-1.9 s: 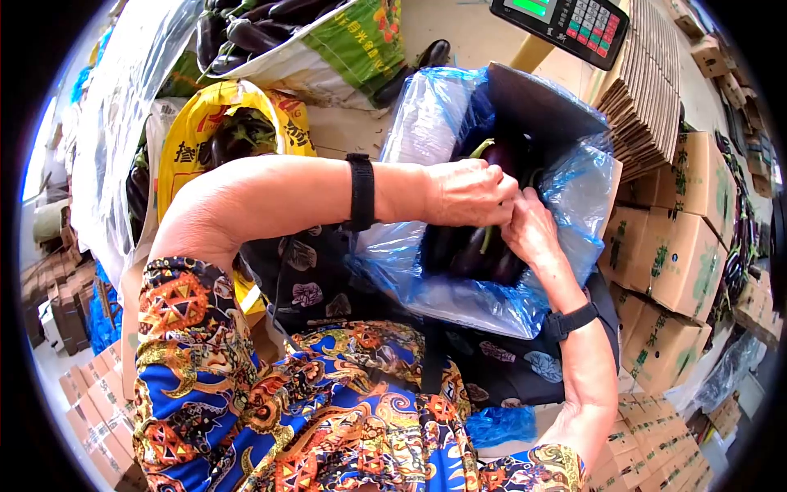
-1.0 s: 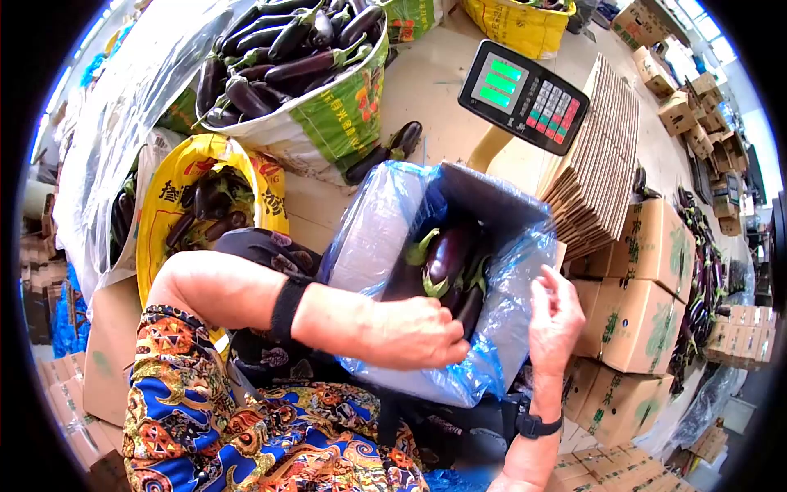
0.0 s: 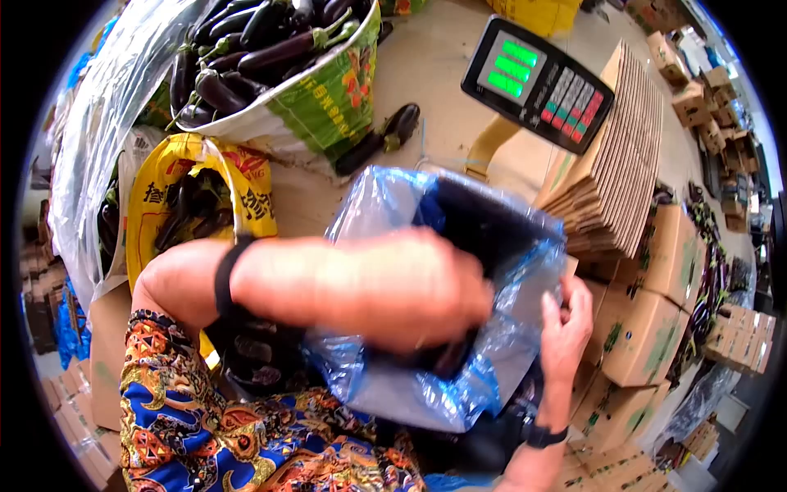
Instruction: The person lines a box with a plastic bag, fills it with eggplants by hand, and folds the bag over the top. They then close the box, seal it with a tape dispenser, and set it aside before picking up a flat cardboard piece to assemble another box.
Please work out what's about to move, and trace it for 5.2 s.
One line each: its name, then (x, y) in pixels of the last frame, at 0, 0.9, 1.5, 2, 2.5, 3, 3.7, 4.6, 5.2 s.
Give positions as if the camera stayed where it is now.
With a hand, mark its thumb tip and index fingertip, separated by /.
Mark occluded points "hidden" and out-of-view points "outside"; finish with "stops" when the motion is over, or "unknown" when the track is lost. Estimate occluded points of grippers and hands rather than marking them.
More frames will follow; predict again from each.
blue plastic liner bag: (443, 314) (430, 306) (424, 324) (415, 338) (422, 316) (426, 323) (438, 311) (437, 288) (435, 307)
left hand: (446, 326)/(450, 315) (433, 178)/(436, 172) (408, 316)/(433, 296) (423, 364)/(421, 360) (368, 358)/(364, 347) (360, 385)/(357, 384) (387, 343)/(405, 308) (417, 259)/(425, 253) (439, 264)/(443, 255)
right hand: (549, 299)/(563, 280) (547, 281)/(547, 283) (496, 349)/(508, 333) (465, 368)/(472, 358) (466, 394)/(469, 397) (463, 422)/(472, 426) (439, 379)/(469, 329) (463, 283)/(469, 259) (456, 330)/(469, 303)

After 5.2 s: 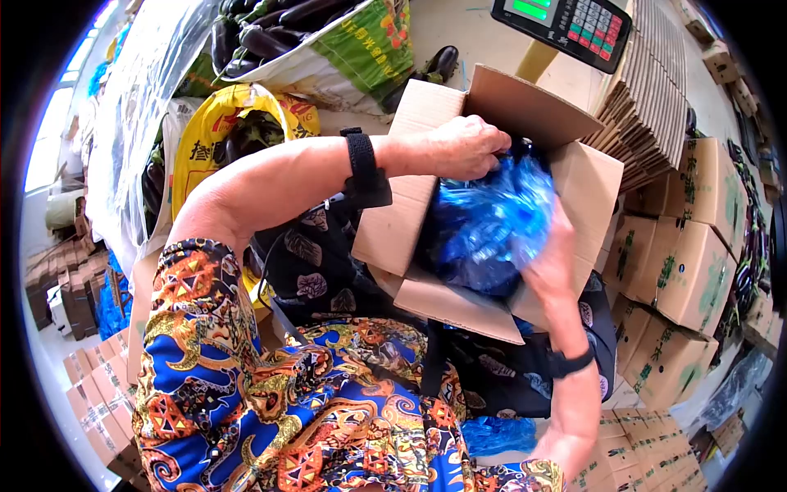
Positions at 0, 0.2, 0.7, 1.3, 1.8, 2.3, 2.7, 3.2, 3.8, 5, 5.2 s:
cardboard box with green print: (488, 207) (488, 207) (488, 207) (488, 207) (488, 207) (488, 207) (488, 207) (487, 206) (494, 213) (494, 192) (503, 204)
blue plastic liner bag: (489, 221) (483, 211) (484, 216) (478, 217) (472, 218) (482, 223) (472, 213) (483, 209) (485, 226) (453, 216) (453, 216)
left hand: (491, 161)/(494, 154) (479, 149)/(486, 143) (477, 140)/(480, 147) (481, 148)/(478, 142) (471, 139)/(469, 134) (482, 175)/(502, 158) (492, 134)/(502, 128) (527, 105)/(537, 99) (518, 153)/(534, 149) (506, 209)/(516, 167) (507, 206)/(516, 165)
right hand: (514, 221)/(524, 190) (496, 200)/(509, 162) (499, 214)/(488, 192) (497, 216)/(486, 197) (480, 226)/(466, 210) (509, 165)/(506, 156) (494, 192)/(499, 167) (520, 175)/(536, 163) (511, 179)/(525, 169) (484, 240)/(511, 210) (570, 236)/(615, 229)

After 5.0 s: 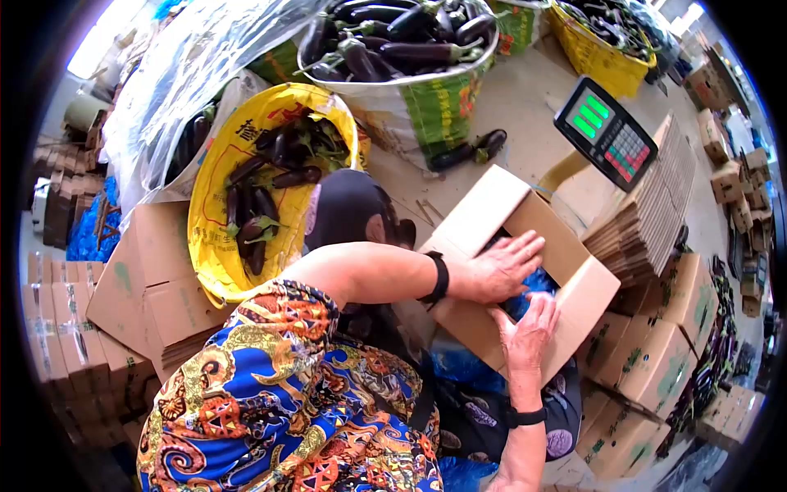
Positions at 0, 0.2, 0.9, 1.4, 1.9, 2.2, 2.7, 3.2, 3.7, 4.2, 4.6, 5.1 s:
cardboard box with green print: (516, 273) (518, 284) (503, 260) (531, 259) (523, 260) (525, 262) (535, 268) (521, 259) (525, 260) (536, 265) stops
yellow tape dispenser: hidden hidden hidden hidden hidden (551, 376) (551, 376) (545, 372) (616, 363) (642, 279) (624, 263) (600, 245)
left hand: (521, 289)/(539, 258) (522, 287)/(540, 256) (506, 189)/(492, 162) (543, 257)/(556, 222) (541, 254)/(553, 219) (539, 252)/(555, 221) (546, 244)/(566, 234) (521, 255)/(558, 230) (514, 261)/(556, 238) (519, 271)/(566, 245) (614, 220)/(601, 233) (597, 215)/(587, 235)
right hand: (499, 310)/(529, 292) (564, 322)/(601, 322) (463, 330)/(515, 296) (466, 312)/(521, 278) (498, 368)/(528, 340) (607, 415)/(617, 403) (538, 392)/(553, 392) (524, 384)/(537, 383) (602, 377)/(602, 365) (610, 309)/(625, 288) (578, 297)/(613, 278) (564, 293)/(602, 276)

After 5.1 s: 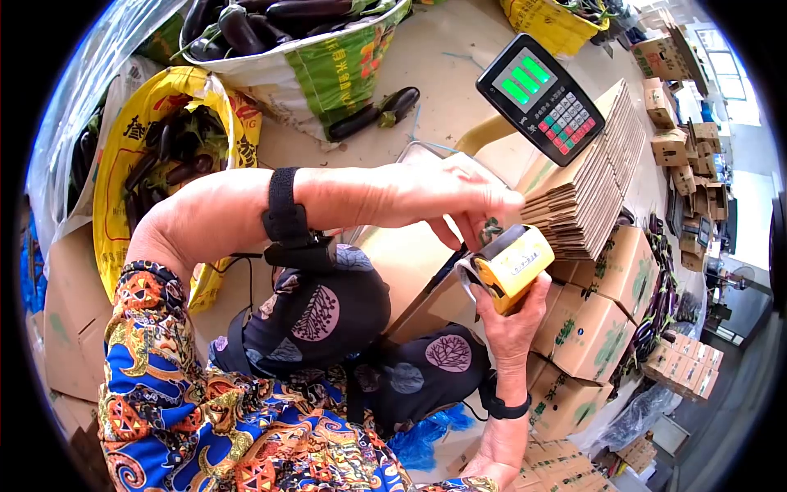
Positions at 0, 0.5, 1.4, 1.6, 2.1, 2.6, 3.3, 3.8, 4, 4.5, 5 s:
cardboard box with green print: (428, 264) (428, 264) (434, 239) (435, 240) (431, 242) (434, 254) (435, 255) (432, 251) (437, 250) (425, 217) (421, 217)
yellow tape dispenser: (507, 267) (466, 254) (424, 205) (419, 206) (458, 211) (503, 250) (512, 305) (512, 295) (529, 283) (440, 193) (496, 288)
left hand: (509, 210)/(498, 229) (371, 131)/(370, 145) (390, 208)/(390, 201) (381, 214)/(380, 208) (422, 169)/(425, 156) (475, 218)/(497, 186) (478, 210)/(497, 184) (425, 204)/(428, 210) (424, 215)/(434, 212) (412, 168)/(430, 155) (420, 153)/(413, 152)
right hand: (474, 286)/(520, 265) (464, 300)/(506, 263) (459, 287)/(487, 250) (457, 285)/(486, 249) (462, 285)/(489, 251) (463, 289)/(492, 249) (486, 328)/(513, 307) (476, 318)/(504, 301) (490, 316)/(518, 299) (426, 221)/(459, 191) (470, 307)/(495, 294)

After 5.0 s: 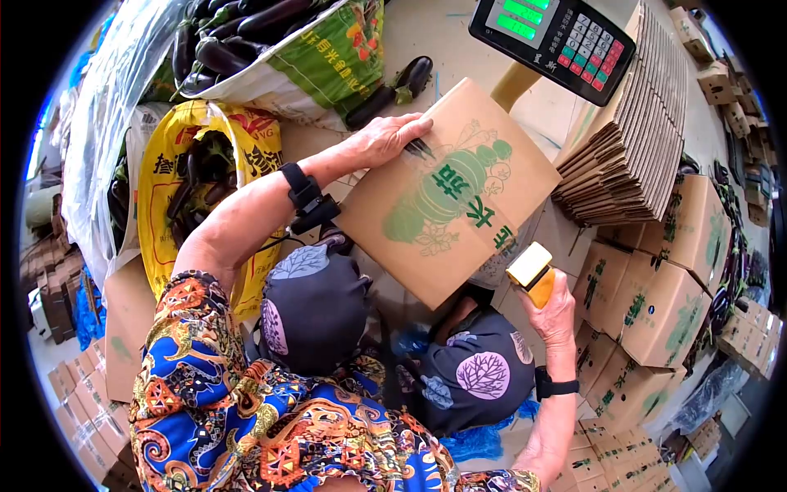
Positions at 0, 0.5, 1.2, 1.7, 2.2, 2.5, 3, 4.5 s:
cardboard box with green print: (448, 193) (466, 216) (442, 185) (434, 181) (428, 180) (440, 188) (500, 251) (476, 190)
yellow tape dispenser: (532, 273) (536, 283) (448, 180) (528, 266) (506, 253) (509, 237) (607, 251) (589, 235)
left hand: (427, 122)/(428, 123) (444, 139)/(453, 165) (427, 118)/(426, 115) (423, 115)/(416, 120) (422, 120)/(415, 114) (440, 132)/(438, 102) (489, 282)/(533, 262) (374, 99)/(381, 127)
right hand: (521, 289)/(549, 272) (524, 295)/(551, 276) (464, 225)/(497, 186) (515, 282)/(545, 268) (511, 278)/(524, 259) (508, 249)/(518, 234) (612, 250)/(609, 233) (602, 233)/(589, 219)

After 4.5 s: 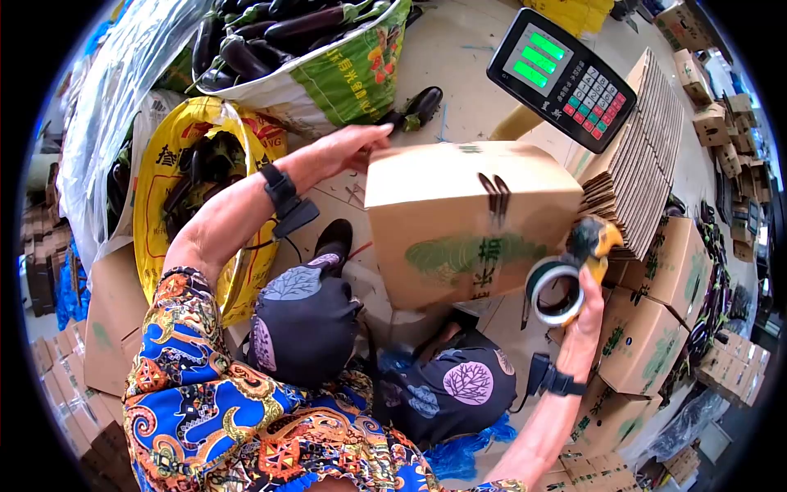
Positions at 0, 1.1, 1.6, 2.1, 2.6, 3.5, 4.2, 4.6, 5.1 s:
cardboard box with green print: (470, 221) (475, 263) (475, 263) (475, 263) (475, 263) (479, 257) (466, 265) (476, 258) (472, 260)
yellow tape dispenser: (573, 271) (557, 298) (528, 272) (506, 264) (495, 253) (504, 262) (490, 250) (551, 345) (527, 338)
left hand: (388, 126)/(390, 153) (574, 265)/(548, 269) (508, 215)/(497, 226) (382, 121)/(376, 137) (416, 176)/(412, 176) (447, 177)/(451, 171) (479, 181)/(475, 136) (475, 173)/(465, 139) (459, 162)/(466, 147)
right hand: (585, 270)/(575, 256) (526, 313)/(571, 295) (501, 301)/(547, 277) (494, 295)/(536, 272) (483, 282)/(519, 257) (490, 286)/(520, 253) (490, 281)/(524, 259) (542, 362)/(572, 345) (511, 348)/(541, 336)

